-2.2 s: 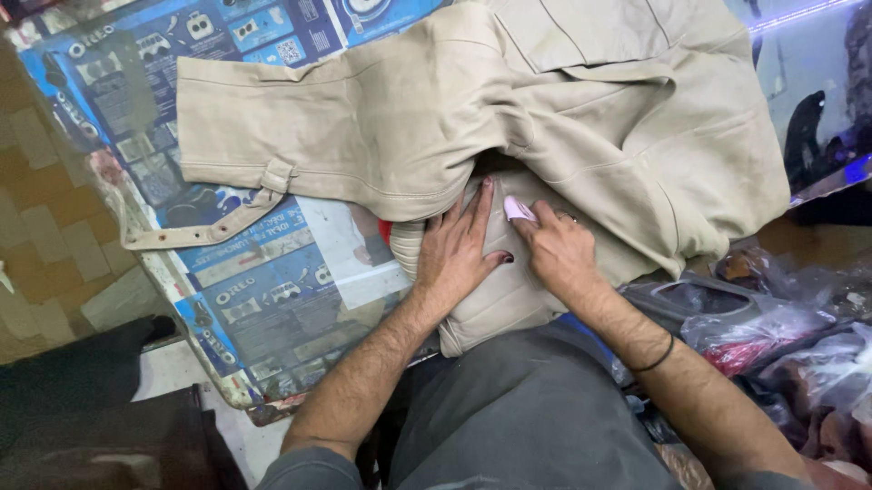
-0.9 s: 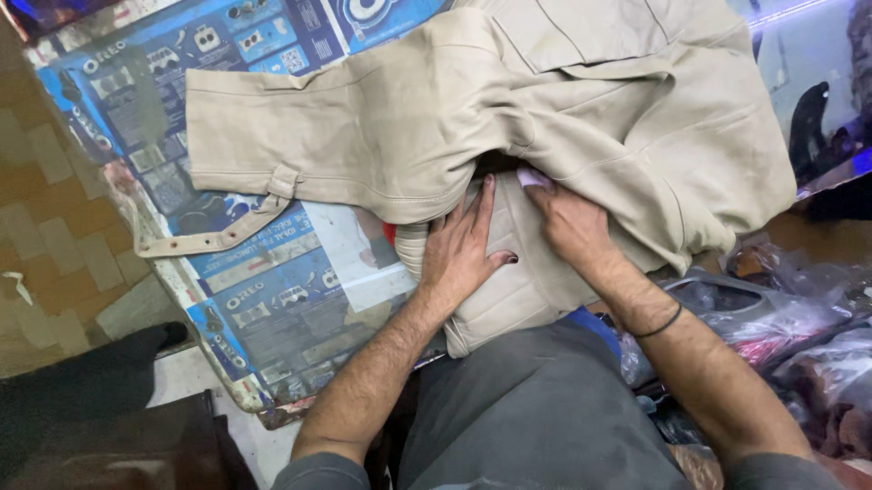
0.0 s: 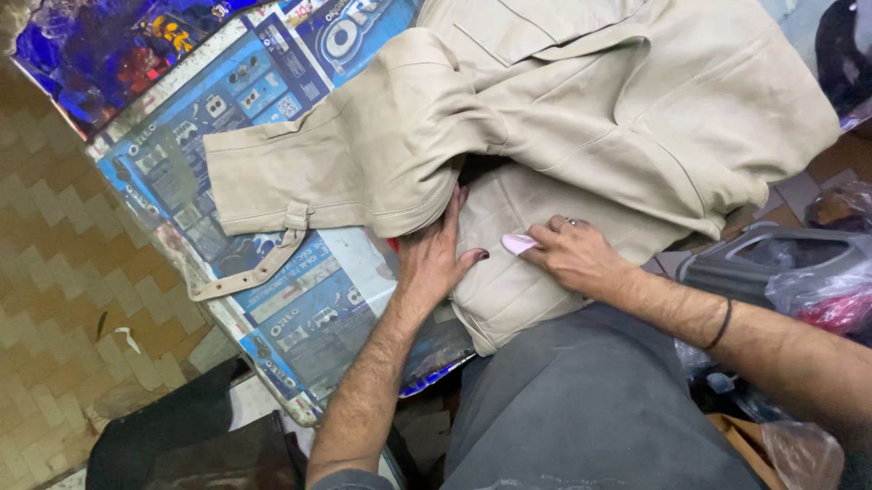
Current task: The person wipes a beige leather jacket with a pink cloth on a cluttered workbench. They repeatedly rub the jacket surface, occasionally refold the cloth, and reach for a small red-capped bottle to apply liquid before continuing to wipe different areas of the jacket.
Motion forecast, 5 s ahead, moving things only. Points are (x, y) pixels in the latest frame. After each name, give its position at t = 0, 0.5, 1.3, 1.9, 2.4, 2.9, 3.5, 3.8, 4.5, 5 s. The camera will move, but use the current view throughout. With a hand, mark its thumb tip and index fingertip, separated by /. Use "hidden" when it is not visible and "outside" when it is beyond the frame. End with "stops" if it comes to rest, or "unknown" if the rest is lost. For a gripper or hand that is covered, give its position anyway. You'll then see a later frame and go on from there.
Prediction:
beige leather jacket: (572, 133) (572, 136) (571, 136) (568, 130) (566, 125) (565, 124) (554, 122) (539, 113) (520, 63) (519, 58)
pink cloth: (518, 244) (523, 252) (536, 253) (535, 239) (522, 207) (530, 216) (546, 236) (589, 160) (572, 69) (558, 73)
left hand: (486, 260)/(453, 184) (468, 238)/(460, 183) (524, 287)/(485, 215) (528, 282)/(488, 209) (528, 281)/(485, 206) (527, 284)/(483, 204) (513, 276)/(474, 208) (463, 236)/(438, 221) (378, 115)/(372, 116) (437, 138)/(439, 119)
right hand: (539, 251)/(511, 237) (545, 260)/(516, 249) (558, 275)/(530, 254) (560, 251)/(530, 235) (552, 233)/(524, 219) (557, 236)/(524, 220) (579, 250)/(542, 243) (583, 138)/(566, 121) (559, 37)/(526, 26) (538, 42)/(507, 31)

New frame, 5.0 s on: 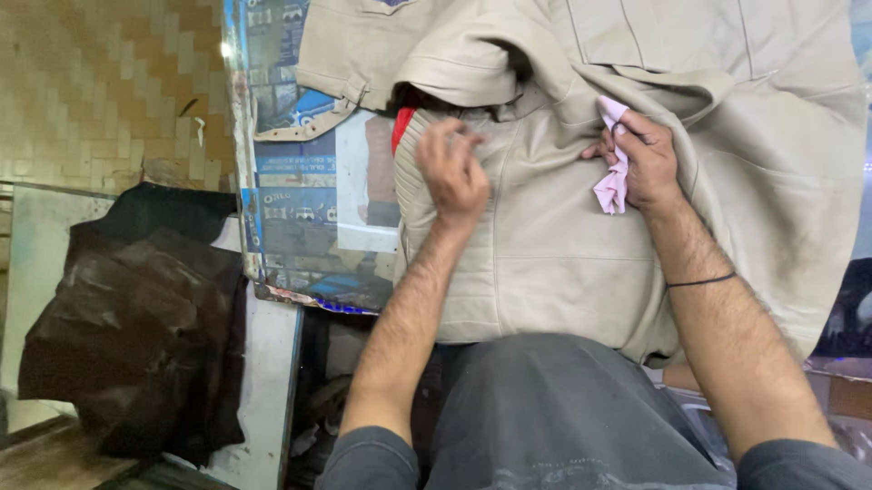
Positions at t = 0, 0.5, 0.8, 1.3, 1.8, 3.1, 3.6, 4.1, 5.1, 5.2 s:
beige leather jacket: (586, 129) (576, 119) (563, 127) (569, 127) (568, 127) (569, 126) (569, 126) (575, 115) (621, 157) (623, 162)
pink cloth: (613, 163) (595, 181) (800, 271) outside outside outside outside (671, 335) (604, 300) (604, 302)
left hand: (475, 149)/(486, 134) (510, 157)/(517, 122) (498, 162)/(511, 132) (495, 157)/(503, 132) (500, 155)/(505, 130) (504, 153)/(508, 130) (507, 153)/(512, 129) (503, 141)/(505, 126) (468, 159)/(490, 131) (475, 158)/(498, 129)
right hand: (613, 127)/(597, 99) (590, 154)/(579, 127) (819, 264)/(821, 234) outside outside outside outside (688, 292)/(669, 288) (611, 263)/(595, 249) (612, 264)/(595, 249)

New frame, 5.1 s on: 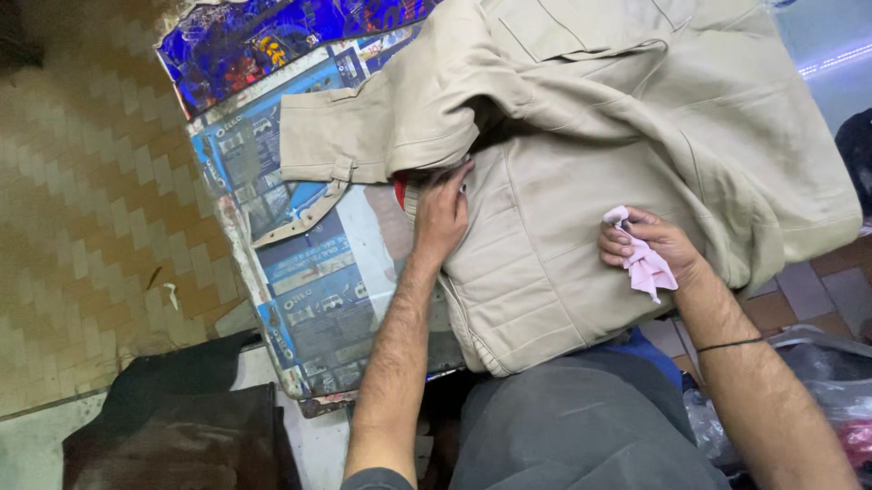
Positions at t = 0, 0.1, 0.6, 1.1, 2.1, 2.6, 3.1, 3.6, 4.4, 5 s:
pink cloth: (643, 261) (644, 263) (520, 213) (526, 223) (533, 221) (532, 215) (536, 193) (520, 228) (515, 212) (515, 204)
left hand: (459, 193)/(469, 161) (466, 190)/(476, 156) (507, 176)/(515, 146) (508, 173)/(516, 145) (503, 171)/(517, 143) (502, 171)/(518, 143) (496, 170)/(515, 140) (495, 184)/(513, 162) (479, 183)/(513, 164) (479, 183)/(510, 163)
right hand: (631, 225)/(610, 221) (632, 227)/(609, 222) (535, 234)/(522, 222) (538, 239)/(518, 213) (544, 239)/(528, 215) (545, 239)/(525, 217) (551, 225)/(533, 209) (542, 238)/(518, 222) (535, 220)/(504, 209) (540, 222)/(509, 206)

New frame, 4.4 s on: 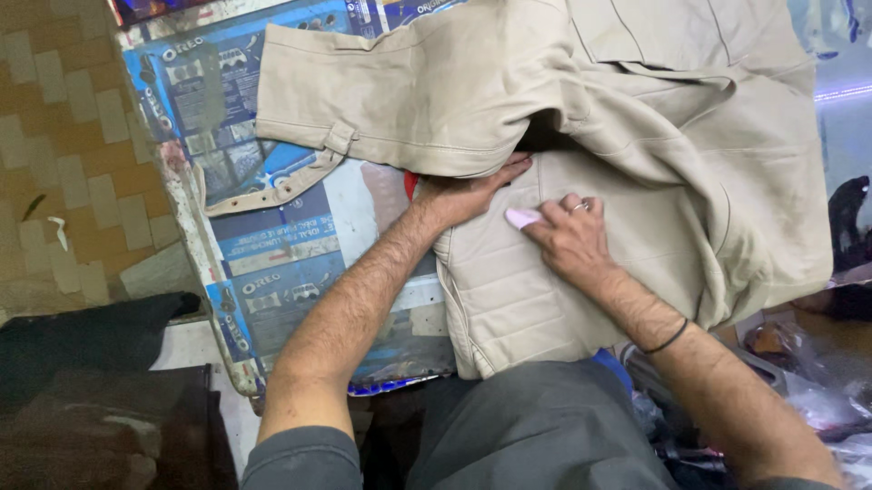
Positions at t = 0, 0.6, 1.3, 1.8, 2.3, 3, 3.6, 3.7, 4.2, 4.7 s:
pink cloth: (523, 218) (524, 208) (531, 203) (518, 208) (529, 224) (527, 222) (521, 216) (534, 202) (541, 216) (518, 262)
left hand: (488, 178)/(529, 165) (489, 178)/(527, 163) (494, 178)/(530, 161) (491, 245)/(540, 169) (489, 245)/(536, 171) (490, 244)/(539, 171) (491, 240)/(533, 154) (492, 238)/(534, 153) (491, 243)/(534, 156) (496, 228)/(531, 160)
right hand: (542, 229)/(512, 212) (546, 232)/(518, 210) (542, 232)/(517, 215) (540, 240)/(519, 221) (541, 242)/(519, 220) (542, 236)/(522, 221) (550, 223)/(525, 206) (552, 216)/(524, 203) (561, 246)/(531, 230) (540, 258)/(512, 249)

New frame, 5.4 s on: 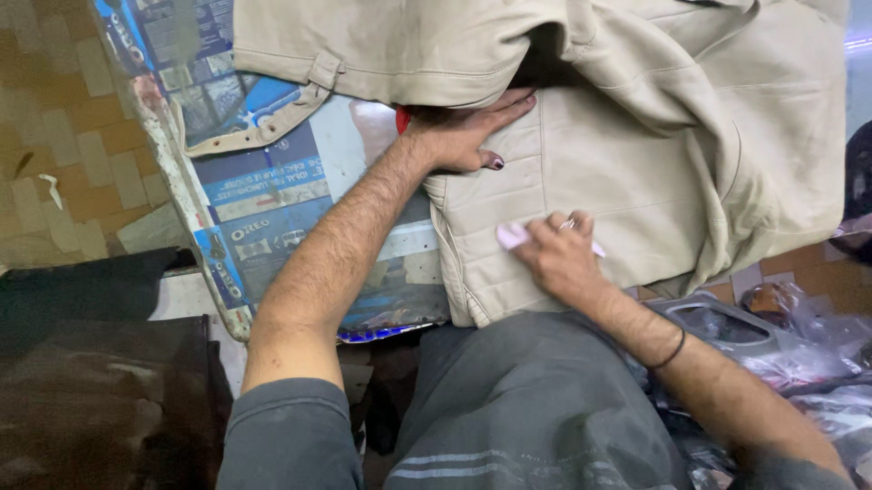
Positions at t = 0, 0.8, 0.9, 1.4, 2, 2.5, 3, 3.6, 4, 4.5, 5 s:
beige leather jacket: (627, 88) (628, 83) (630, 83) (631, 81) (632, 80) (629, 81) (625, 84) (637, 66) (635, 64) (622, 69) (622, 73)
pink cloth: (512, 235) (506, 213) (518, 196) (519, 174) (523, 163) (541, 126) (535, 163) (643, 107) (652, 111) (614, 97) (619, 110)
left hand: (499, 169)/(535, 98) (503, 151)/(535, 100) (504, 149)/(535, 100) (508, 144)/(541, 97) (508, 141)/(541, 97) (507, 141)/(538, 98) (497, 139)/(525, 87) outside (526, 42)/outside (546, 118)/(569, 40) (565, 107)/(605, 42)
right hand: (535, 257)/(509, 242) (531, 208)/(504, 193) (532, 209)/(505, 196) (537, 202)/(515, 183) (532, 205)/(519, 192) (553, 159)/(539, 140) (547, 192)/(530, 169) (646, 59)/(624, 39) (659, 68)/(635, 42) (630, 67)/(614, 45) (633, 70)/(617, 45)

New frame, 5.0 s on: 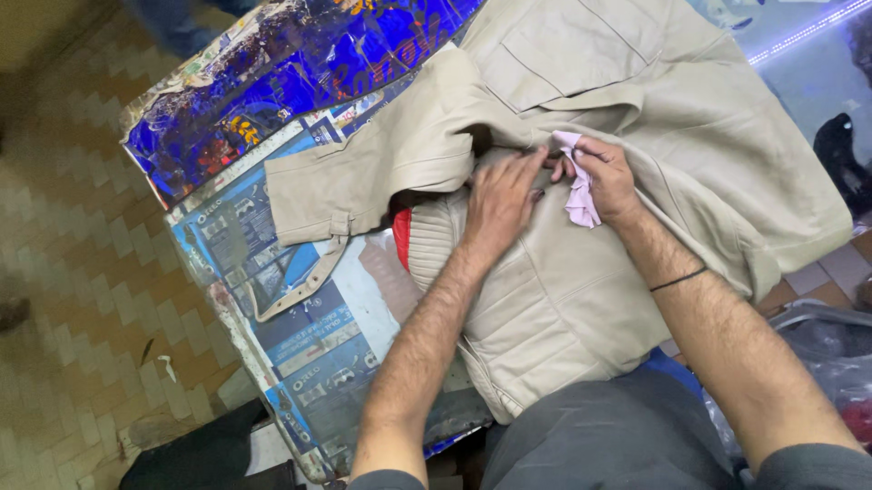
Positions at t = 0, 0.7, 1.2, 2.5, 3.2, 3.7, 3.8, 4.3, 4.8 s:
pink cloth: (578, 188) (532, 203) (538, 172) (546, 163) (548, 162) (518, 183) (521, 177) (515, 194) (511, 196)
left hand: (530, 200)/(539, 147) (526, 220)/(518, 133) (528, 222)/(516, 134) (528, 223)/(517, 136) (517, 213)/(506, 141) (510, 221)/(496, 133) (509, 222)/(496, 133) (511, 223)/(501, 135) (512, 226)/(502, 137)
right hand: (575, 155)/(553, 141) (544, 217)/(530, 205) (545, 203)/(534, 185) (540, 203)/(531, 186) (569, 185)/(545, 164) (529, 208)/(514, 197) (528, 208)/(514, 194) (535, 208)/(520, 197) (535, 212)/(516, 199)

